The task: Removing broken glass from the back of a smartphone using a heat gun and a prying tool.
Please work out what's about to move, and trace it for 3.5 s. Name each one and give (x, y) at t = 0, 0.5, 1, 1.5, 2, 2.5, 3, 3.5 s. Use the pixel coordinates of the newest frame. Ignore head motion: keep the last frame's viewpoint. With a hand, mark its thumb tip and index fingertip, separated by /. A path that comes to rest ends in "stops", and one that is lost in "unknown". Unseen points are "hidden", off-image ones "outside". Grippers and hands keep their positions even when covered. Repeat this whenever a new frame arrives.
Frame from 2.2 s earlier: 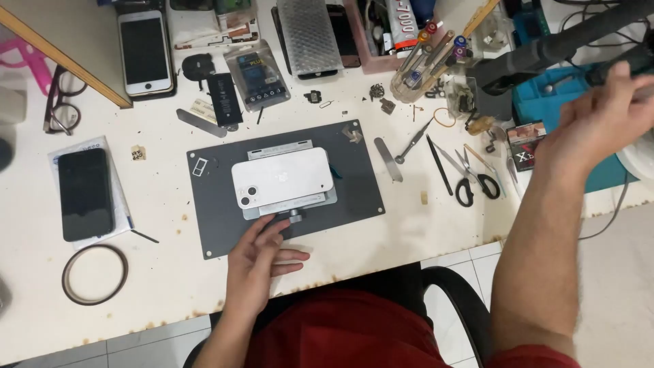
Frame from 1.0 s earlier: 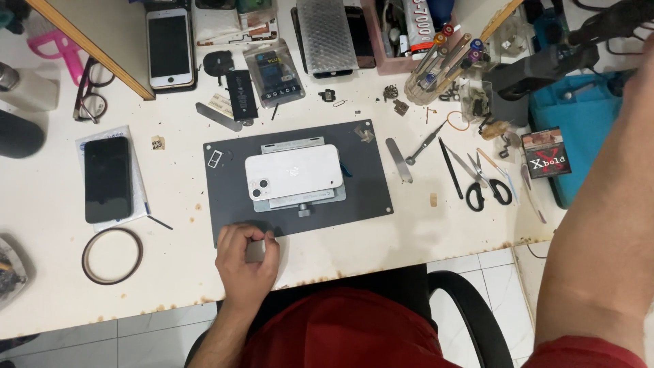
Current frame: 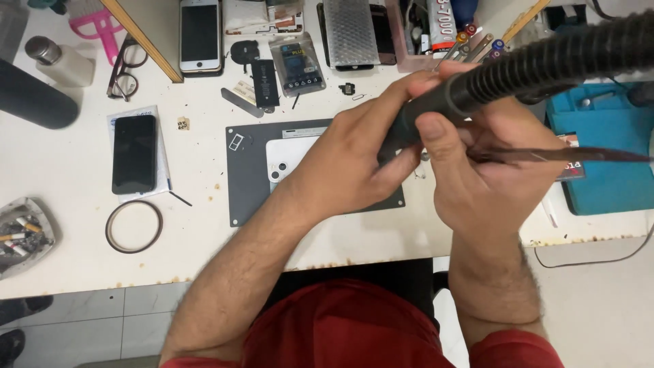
black heat gun with ribbed hose: (424, 114) (358, 81) (375, 85) (366, 73) (369, 79) (371, 80) (374, 80) (366, 79)
thin metal prying blade tool: (557, 154) (420, 143) (394, 184) (387, 182) stops
left hand: (413, 149)/(428, 80) (399, 85)/(379, 91) (406, 89)/(401, 91) (400, 78)/(409, 71) (403, 86)/(397, 87) (406, 84)/(414, 64) stops
right hand: (429, 114)/(438, 83) (423, 150)/(420, 151) (392, 186)/(388, 172) (387, 183)/(381, 174) stops

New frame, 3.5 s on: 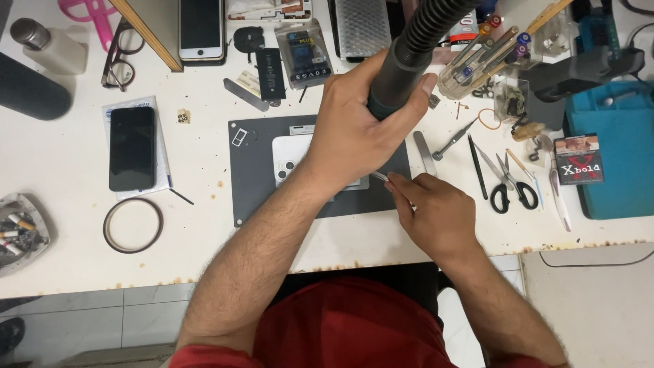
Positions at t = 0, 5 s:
black heat gun with ribbed hose: (394, 82) (579, 76)
left hand: (430, 87)/(437, 66) (133, 73)/(109, 64)
right hand: (394, 184)/(391, 174) (556, 187)/(574, 214)

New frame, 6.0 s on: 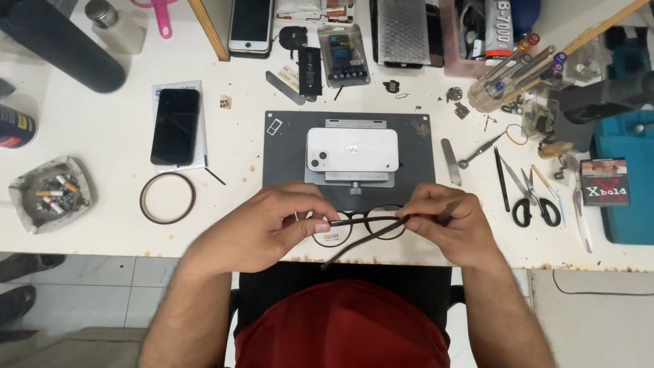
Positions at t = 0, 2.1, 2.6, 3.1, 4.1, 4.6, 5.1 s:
black heat gun with ribbed hose: (620, 94) (620, 94) (620, 94) (620, 94) outside (546, 136) (477, 103)
thin metal prying blade tool: (447, 213) hidden hidden hidden hidden outside (624, 153)
left hand: (326, 222)/(338, 223) (288, 298)/(287, 303) unknown

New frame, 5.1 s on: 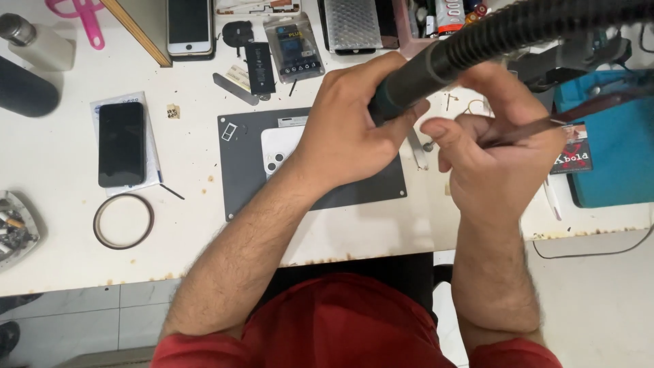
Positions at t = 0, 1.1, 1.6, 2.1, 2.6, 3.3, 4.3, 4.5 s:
black heat gun with ribbed hose: (414, 82) (410, 77) (406, 68) (385, 52) (388, 45) (408, 42) (418, 30) (439, 30)
thin metal prying blade tool: (562, 119) (424, 172) (435, 184) (431, 180) (433, 186) (427, 183) (424, 180) (424, 177)
left hand: (419, 108)/(410, 99) (436, 89)/(409, 108) (433, 75)/(400, 96) (426, 55)/(376, 92) (429, 44)/(400, 82) (444, 49)/(401, 89) (445, 42)/(400, 75) (458, 51)/(419, 82)
right hand: (430, 116)/(463, 70) (425, 179)/(414, 171) (434, 188)/(423, 179) (434, 188)/(422, 180) (437, 194)/(422, 187) (431, 189)/(416, 181) (427, 187)/(422, 182) (428, 186)/(423, 182)

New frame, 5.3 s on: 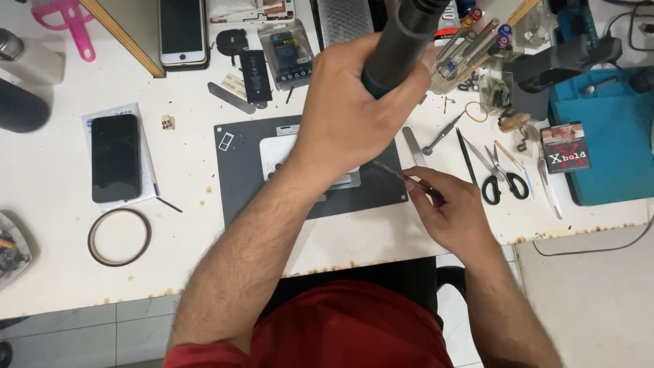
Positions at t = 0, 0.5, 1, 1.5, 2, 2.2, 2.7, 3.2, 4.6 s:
black heat gun with ribbed hose: (395, 55) (378, 64) (364, 62) (392, 63) (399, 71) (404, 71) (387, 80) (397, 78) (400, 84)
thin metal prying blade tool: (407, 180) (398, 203) (345, 201) (375, 200) (389, 179) (383, 180) (383, 181) (380, 184) (391, 183)
left hand: (428, 61)/(392, 96) (415, 67)/(429, 60) (399, 63)/(360, 95) (422, 70)/(435, 59) (428, 76)/(396, 102) (434, 77)/(395, 103) (422, 82)/(421, 87) (429, 87)/(398, 111) (431, 90)/(390, 114)
right hand: (412, 185)/(406, 177) (388, 191)/(392, 192) (341, 197)/(339, 161) (372, 200)/(371, 167) (395, 184)/(387, 171) (393, 182)/(380, 172) (390, 181)/(377, 174) (390, 195)/(375, 179) (399, 179)/(380, 171)

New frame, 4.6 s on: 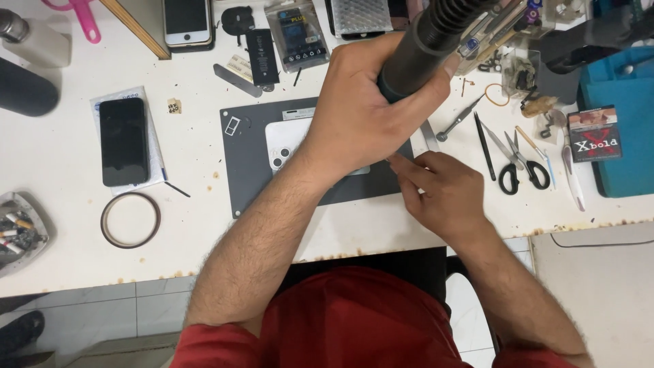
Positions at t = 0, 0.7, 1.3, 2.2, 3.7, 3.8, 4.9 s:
black heat gun with ribbed hose: (414, 63) (401, 68) (419, 57) (422, 52) (410, 60) (408, 53) (401, 66)
left hand: (449, 70)/(402, 98) (445, 69)/(394, 98) (459, 64)/(408, 90) (459, 57)/(421, 87) (452, 65)/(406, 92) (451, 61)/(412, 85) (446, 71)/(392, 99)

